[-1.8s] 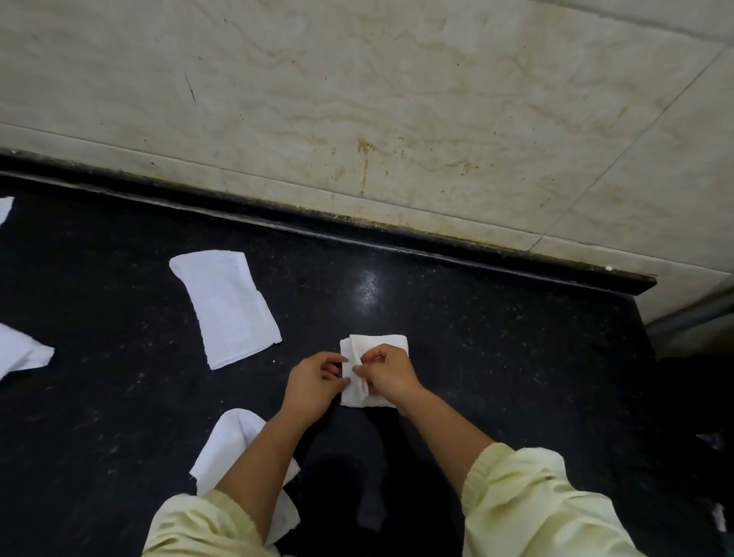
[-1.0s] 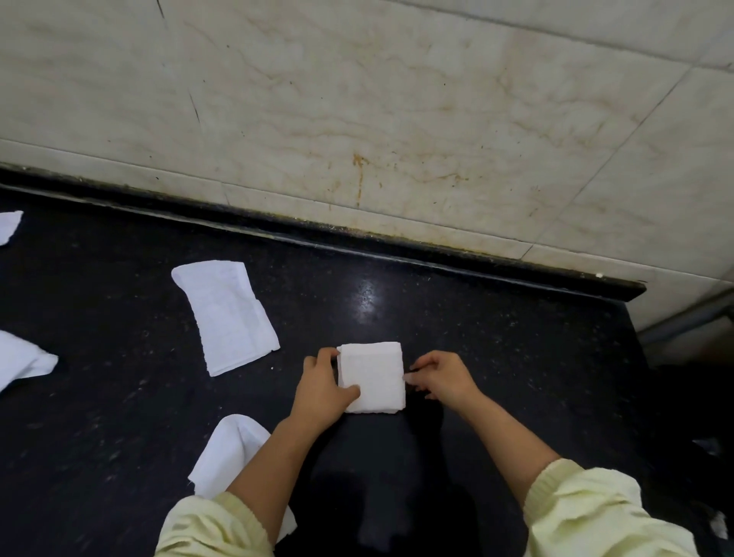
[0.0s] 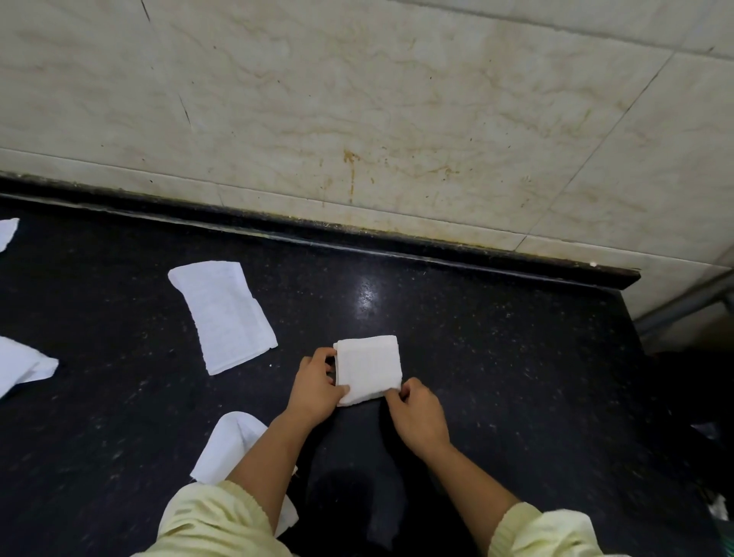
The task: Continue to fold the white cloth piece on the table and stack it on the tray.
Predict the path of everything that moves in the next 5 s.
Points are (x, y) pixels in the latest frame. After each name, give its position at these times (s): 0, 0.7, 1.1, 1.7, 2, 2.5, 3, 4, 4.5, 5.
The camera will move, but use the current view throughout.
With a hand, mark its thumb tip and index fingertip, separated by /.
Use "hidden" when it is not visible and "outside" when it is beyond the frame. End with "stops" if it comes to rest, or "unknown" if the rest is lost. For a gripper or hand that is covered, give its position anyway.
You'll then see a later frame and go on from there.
white cloth: (368, 369) (368, 369) (368, 373) (372, 375) (377, 371) (449, 374) outside outside outside outside
left hand: (347, 384)/(337, 348) (347, 384)/(337, 350) (347, 387)/(337, 352) (354, 371)/(345, 373) (358, 368)/(355, 363) (418, 365)/(420, 344) (681, 416)/(671, 381) outside outside outside
right hand: (391, 387)/(398, 402) (397, 385)/(404, 393) (418, 408)/(414, 397) (388, 367)/(393, 368) (395, 367)/(395, 362) (471, 379)/(470, 361) outside/(731, 417) outside outside outside

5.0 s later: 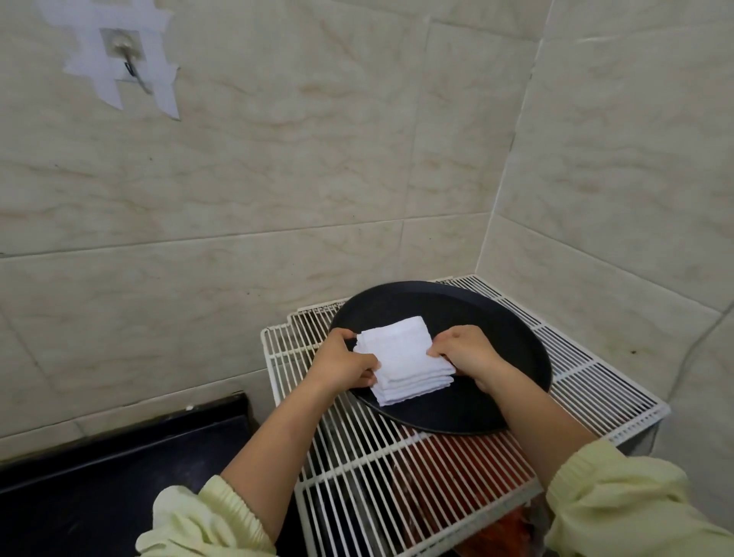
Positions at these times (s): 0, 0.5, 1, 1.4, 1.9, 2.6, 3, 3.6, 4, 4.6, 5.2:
white cloth: (403, 350) (382, 370) (408, 405) hidden hidden hidden hidden hidden hidden hidden hidden
left hand: (377, 364)/(354, 336) (328, 377)/(317, 355) outside outside unknown
right hand: (433, 352)/(431, 354) (395, 354)/(394, 336) outside outside unknown

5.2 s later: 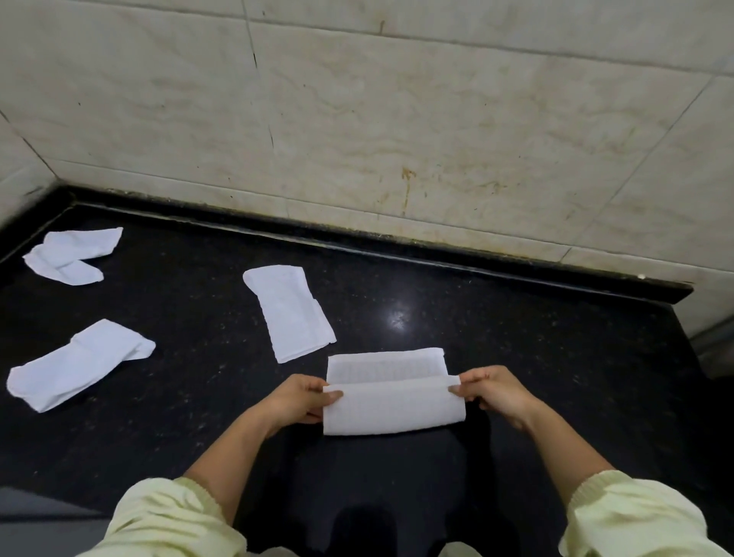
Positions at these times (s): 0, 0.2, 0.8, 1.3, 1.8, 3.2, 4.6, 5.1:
white cloth: (391, 394) (391, 384) (391, 376) (389, 372) (388, 378) (387, 377) (348, 377) (352, 381)
left hand: (341, 392)/(340, 399) (337, 372)/(338, 379) (337, 355)/(330, 365) (337, 364)/(324, 363) (351, 403)/(339, 394) (326, 392)/(325, 376) (325, 390)/(323, 380) (335, 381)/(321, 368)
right hand: (452, 391)/(448, 388) (444, 369)/(443, 372) (441, 354)/(442, 358) (444, 358)/(450, 362) (440, 387)/(450, 402) (440, 368)/(447, 369) (334, 384)/(332, 383) (392, 383)/(395, 379)

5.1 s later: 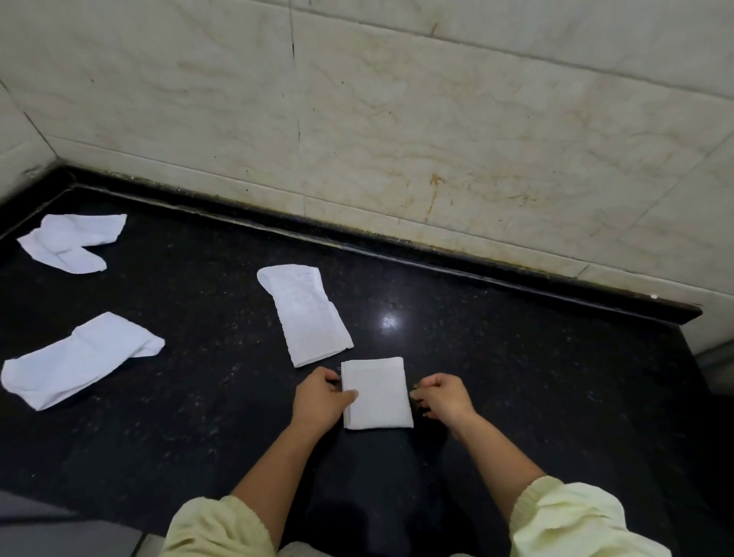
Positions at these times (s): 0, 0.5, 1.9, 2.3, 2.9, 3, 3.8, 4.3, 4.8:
white cloth: (376, 394) (375, 396) (522, 439) outside outside outside outside outside outside
left hand: (355, 391)/(339, 377) (348, 405)/(345, 395) (499, 430)/(503, 417) outside outside outside outside outside outside
right hand: (412, 395)/(416, 392) (393, 393)/(394, 392) (549, 454)/(542, 429) outside outside outside outside outside outside

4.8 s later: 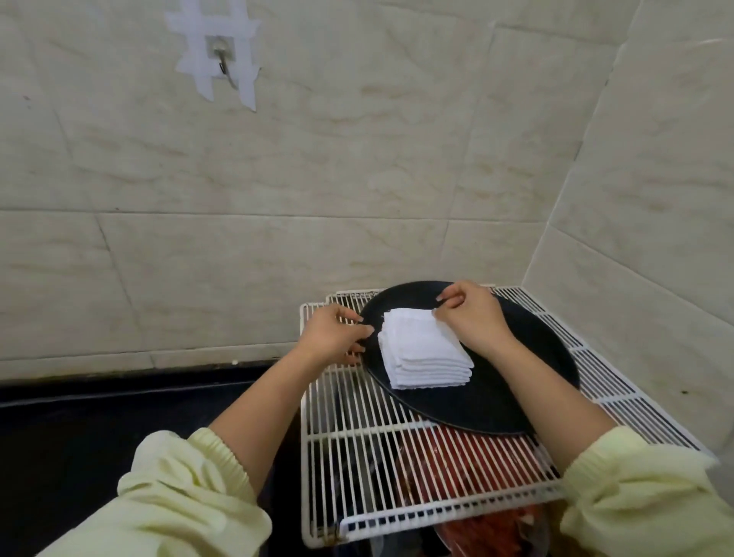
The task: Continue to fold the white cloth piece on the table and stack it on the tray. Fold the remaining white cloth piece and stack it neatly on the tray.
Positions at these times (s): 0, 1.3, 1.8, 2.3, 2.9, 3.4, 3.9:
left hand: (371, 328)/(359, 321) outside outside outside outside outside outside
right hand: (439, 309)/(439, 299) outside outside outside outside outside outside

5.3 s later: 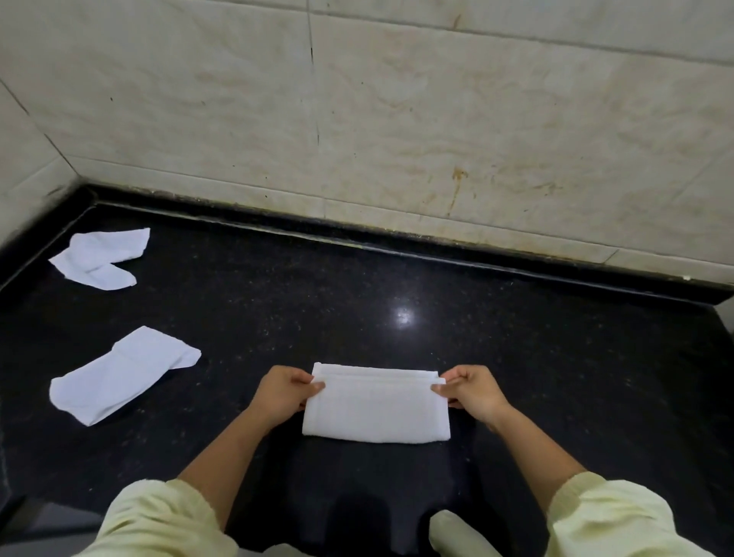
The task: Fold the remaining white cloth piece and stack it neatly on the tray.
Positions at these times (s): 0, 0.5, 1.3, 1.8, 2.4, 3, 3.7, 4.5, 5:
white cloth: (376, 403) (376, 399) (375, 396) (376, 400) (375, 399) (376, 399) (348, 395) (340, 392) (331, 398)
left hand: (321, 383)/(319, 386) (321, 364)/(315, 367) (322, 397)/(303, 386) (319, 409)/(307, 385) (320, 410)/(316, 389) (319, 409)/(315, 390) (311, 402)/(314, 389) (308, 387)/(313, 391) (302, 394)/(301, 383)
right hand: (434, 388)/(439, 387) (434, 373)/(440, 380) (431, 416)/(446, 410) (440, 430)/(450, 426) (439, 411)/(450, 406) (430, 400)/(438, 409) (365, 384)/(379, 375) (314, 400)/(317, 396) (370, 392)/(364, 393)

